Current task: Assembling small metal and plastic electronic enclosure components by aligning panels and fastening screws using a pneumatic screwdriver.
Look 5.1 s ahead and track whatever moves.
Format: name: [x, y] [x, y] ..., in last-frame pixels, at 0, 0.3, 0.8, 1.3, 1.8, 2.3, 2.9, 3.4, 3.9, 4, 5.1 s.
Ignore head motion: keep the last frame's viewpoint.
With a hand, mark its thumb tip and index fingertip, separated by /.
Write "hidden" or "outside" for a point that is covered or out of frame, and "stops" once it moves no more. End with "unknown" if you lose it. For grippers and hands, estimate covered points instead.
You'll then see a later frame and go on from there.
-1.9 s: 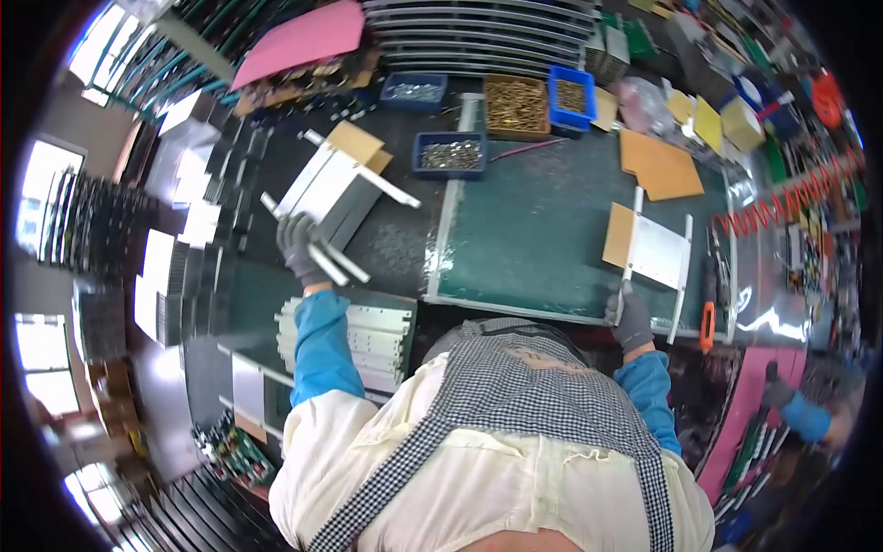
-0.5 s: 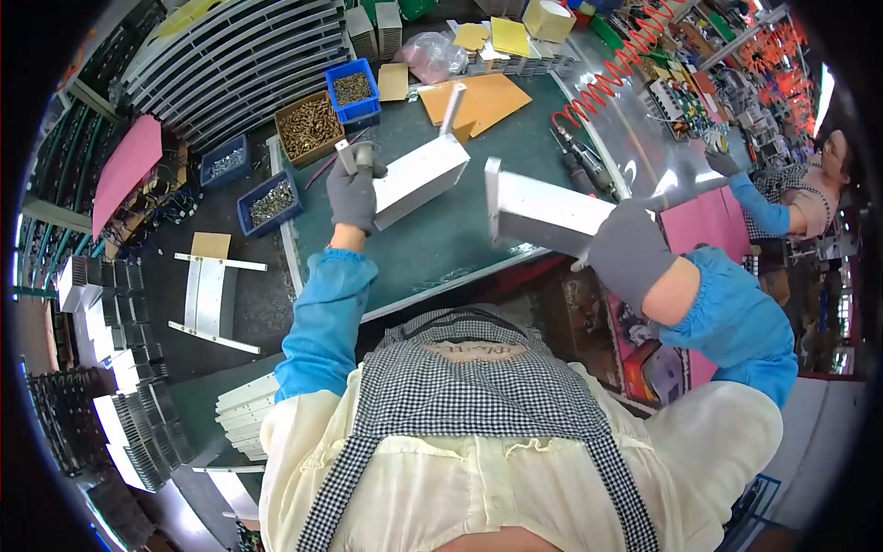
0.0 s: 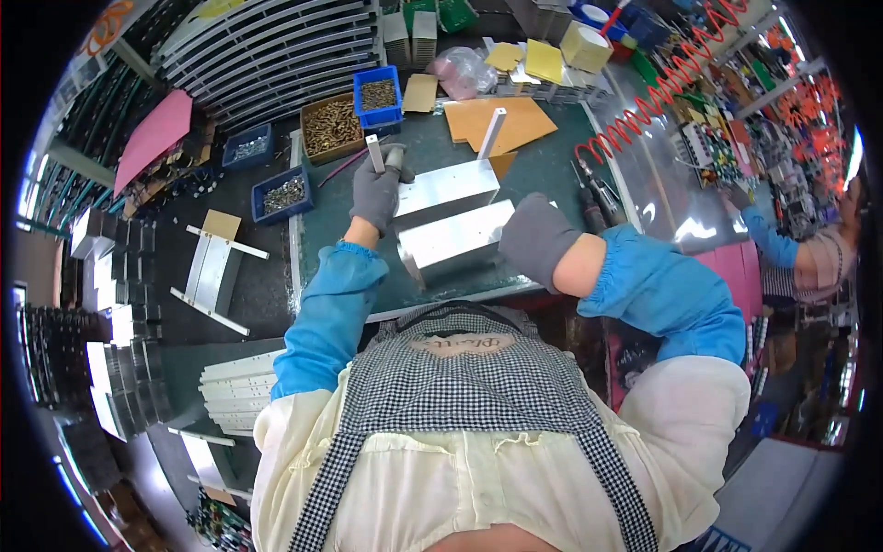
aluminium heat sink with white posts: [458, 239] [454, 227] [474, 193] [459, 204] [457, 209] [455, 214] [452, 213] [453, 213] [455, 214] [455, 216] [457, 223]
left hand: [399, 153]/[404, 150] [393, 160]/[390, 159] [391, 176]/[382, 179] [387, 171]/[397, 189] [391, 164]/[398, 183] [391, 168]/[395, 182] [393, 202]/[380, 199] [398, 208]/[396, 204] [396, 216]/[393, 211] [396, 218]/[394, 213] [394, 219]/[394, 219]
right hand: [523, 252]/[523, 244] [514, 243]/[514, 237] [568, 158]/[565, 136] [527, 197]/[504, 205] [534, 226]/[514, 217] [530, 163]/[527, 167] [486, 190]/[496, 190] [489, 187]/[496, 187] [492, 189]/[497, 187] [492, 190]/[496, 187] [540, 129]/[544, 137]

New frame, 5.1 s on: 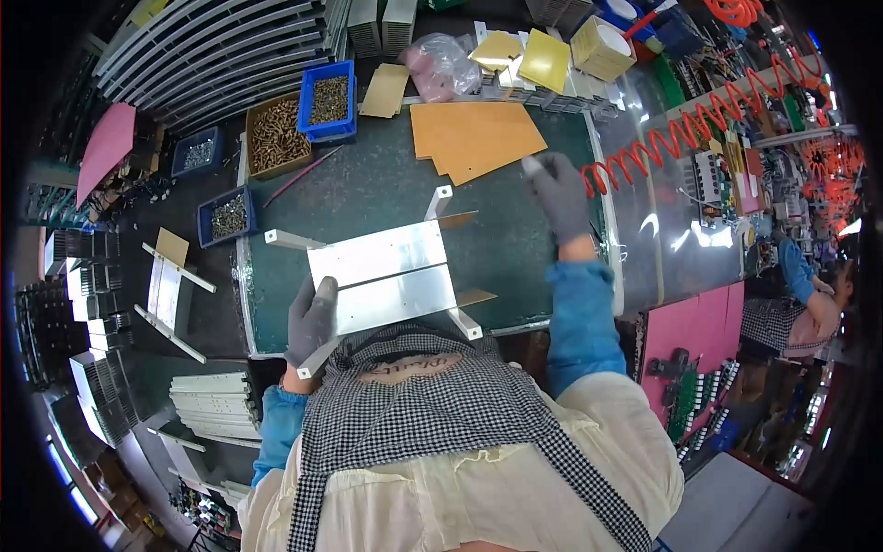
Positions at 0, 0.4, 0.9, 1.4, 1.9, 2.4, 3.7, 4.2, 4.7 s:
aluminium heat sink with white posts: [377, 254] [370, 256] [370, 243] [373, 241] [363, 243] [388, 236] [385, 247] stops
orange insulating sheet: [481, 139] [482, 142] [492, 244] [423, 246] [442, 254] [402, 267] stops
left hand: [327, 284]/[332, 272] [323, 286]/[329, 276] [334, 277]/[339, 261] [334, 278]/[337, 261] [334, 279]/[338, 262] [335, 294]/[333, 262] [337, 276]/[316, 244] [338, 275]/[313, 237] [338, 274]/[311, 238]
right hand: [520, 168]/[524, 173] [491, 166]/[490, 171] [483, 281]/[477, 252] [492, 303]/[487, 278] [509, 224]/[514, 181] [477, 238]/[468, 216] [455, 239]/[449, 231] [454, 236]/[448, 224] [454, 233]/[449, 223]

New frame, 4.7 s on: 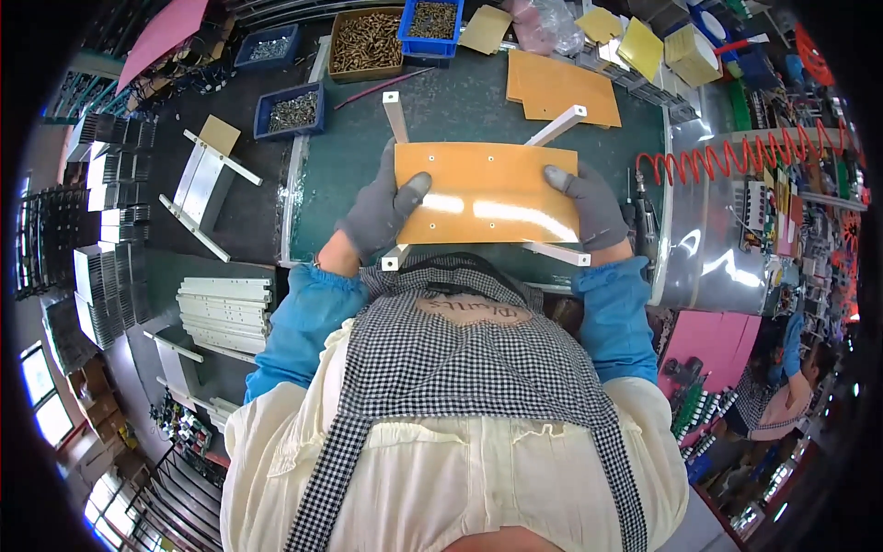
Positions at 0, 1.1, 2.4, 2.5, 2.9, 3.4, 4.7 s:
left hand: [422, 180]/[395, 141] [422, 181]/[394, 140] [312, 119]/[311, 103] [308, 116]/[309, 106] [288, 101]/[296, 93] [251, 98]/[278, 88] [385, 148]/[400, 161]
right hand: [551, 169]/[542, 161] [460, 285]/[455, 237] [463, 207]/[470, 177] [461, 205]/[471, 178] [461, 202]/[471, 176] [465, 200]/[470, 176] [462, 207]/[469, 182]

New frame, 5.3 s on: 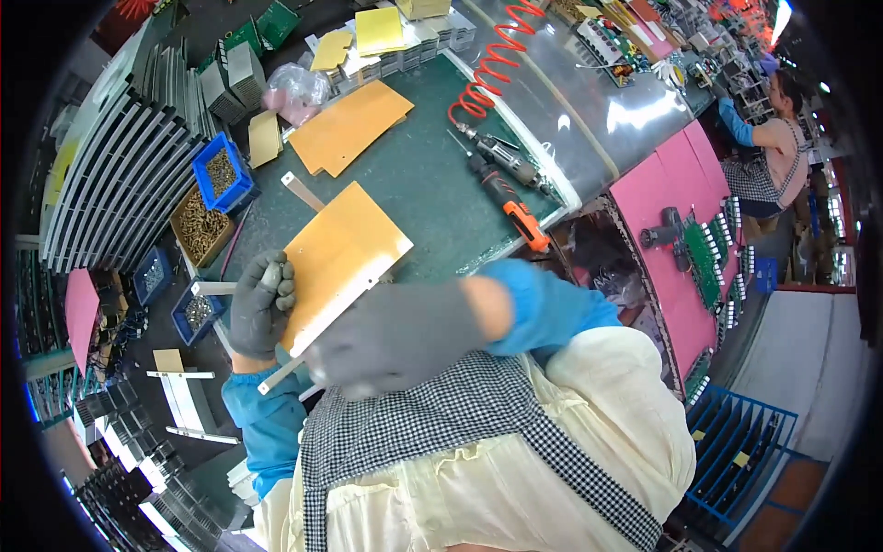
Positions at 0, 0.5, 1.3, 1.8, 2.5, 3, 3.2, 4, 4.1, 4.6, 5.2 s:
silver pneumatic screwdriver: [508, 159] [496, 155] [285, 198] [297, 175] [278, 192] [254, 196] [251, 200] [244, 184] [254, 176] [286, 299] [281, 317]
left hand: [274, 265]/[282, 256] [266, 277]/[274, 267] [256, 253]/[281, 262] [261, 250]/[288, 261] [278, 268]/[287, 248] [275, 258]/[288, 245] [273, 256]/[287, 245] [259, 256]/[278, 255] [258, 258]/[278, 258] [269, 256]/[287, 253] [269, 267]/[283, 258]
right hand: [363, 388]/[342, 370] [500, 177]/[511, 156] [260, 217]/[232, 158] [269, 186]/[250, 135] [250, 237]/[230, 197] [238, 250]/[217, 214] [235, 251]/[213, 216] [222, 204]/[198, 149] [228, 197]/[209, 139] [281, 307]/[210, 214] [253, 344]/[232, 306]

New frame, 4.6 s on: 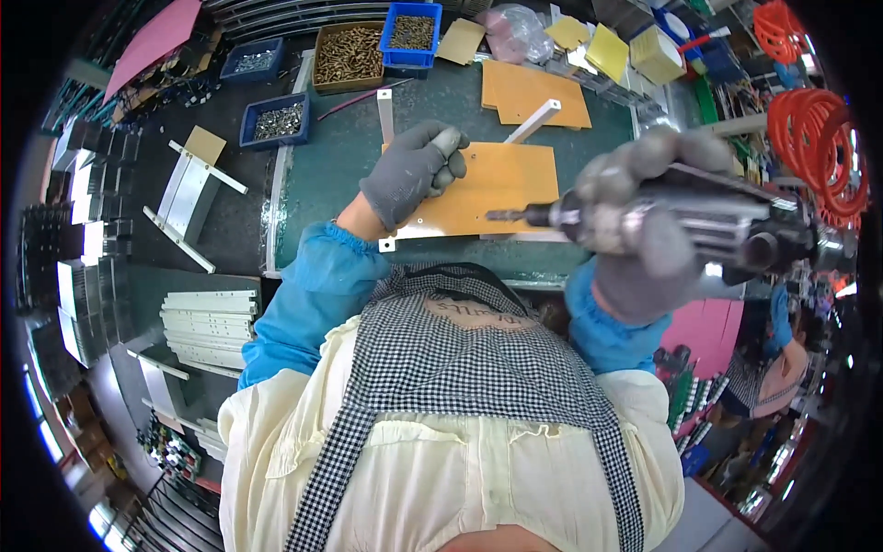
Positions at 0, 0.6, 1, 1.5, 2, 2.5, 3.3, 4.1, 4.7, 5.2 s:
silver pneumatic screwdriver: [683, 224] [485, 217] [448, 201] [564, 237] [587, 176] [569, 212] [550, 199] [575, 154] [612, 143] [433, 88]
left hand: [453, 134]/[462, 146] [448, 143]/[462, 148] [447, 138]/[464, 138] [436, 126]/[454, 137] [442, 120]/[455, 146] [454, 147]/[465, 144] [463, 152]/[480, 147] [445, 126]/[454, 154] [454, 140]/[467, 159] [479, 212]/[486, 208]
right hand: [649, 217]/[701, 130] [441, 197]/[477, 147] [405, 191]/[427, 145] [535, 159]/[610, 94] [567, 131]/[623, 94] [529, 179]/[580, 142] [511, 178]/[551, 143] [578, 118]/[626, 89] [622, 109]/[635, 88] [433, 91]/[466, 54]

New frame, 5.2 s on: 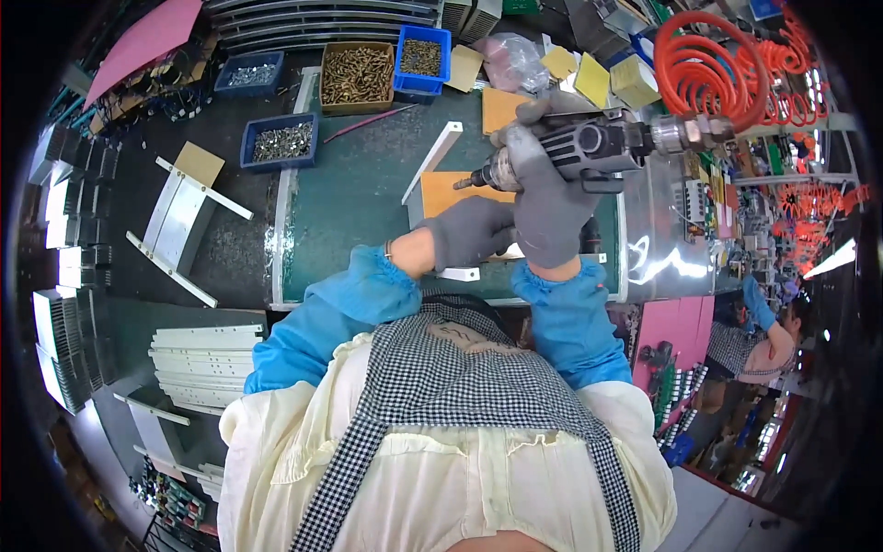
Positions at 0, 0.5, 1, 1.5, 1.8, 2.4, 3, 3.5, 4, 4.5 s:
aluminium heat sink with white posts: [466, 193] [466, 193] [466, 193] [466, 193] [466, 193] [431, 204] [438, 208] [479, 117] [518, 171] [529, 210]
aluminium heat sink with white posts: [480, 237] [480, 237] [480, 237] [480, 237] [480, 237] [448, 247] [465, 245] [519, 173] [572, 122] [578, 150]
orange insulating sheet: [476, 195] [476, 195] [476, 195] [476, 195] [476, 195] [441, 228] [439, 237] [475, 183] [569, 164] [558, 196]
silver pneumatic screwdriver: [573, 149] [537, 126] [533, 126] [726, 162] [681, 186] [618, 226] [627, 216] stops
left hand: [511, 237]/[515, 233] [507, 236]/[515, 223] [506, 235]/[513, 225] [521, 213]/[521, 219] [412, 174]/[435, 184] [372, 245]/[378, 235] [380, 218]/[386, 219] [407, 85]/[424, 86] [454, 116]/[463, 113] [458, 157]/[458, 141]
right hand: [516, 134]/[545, 104] [478, 126]/[512, 85] [479, 127]/[510, 85] [691, 131]/[683, 95] [655, 178]/[668, 166] [608, 219]/[614, 206] [515, 209]/[492, 217] [560, 153]/[539, 136] [569, 175]/[584, 143] [595, 157]/[609, 140]

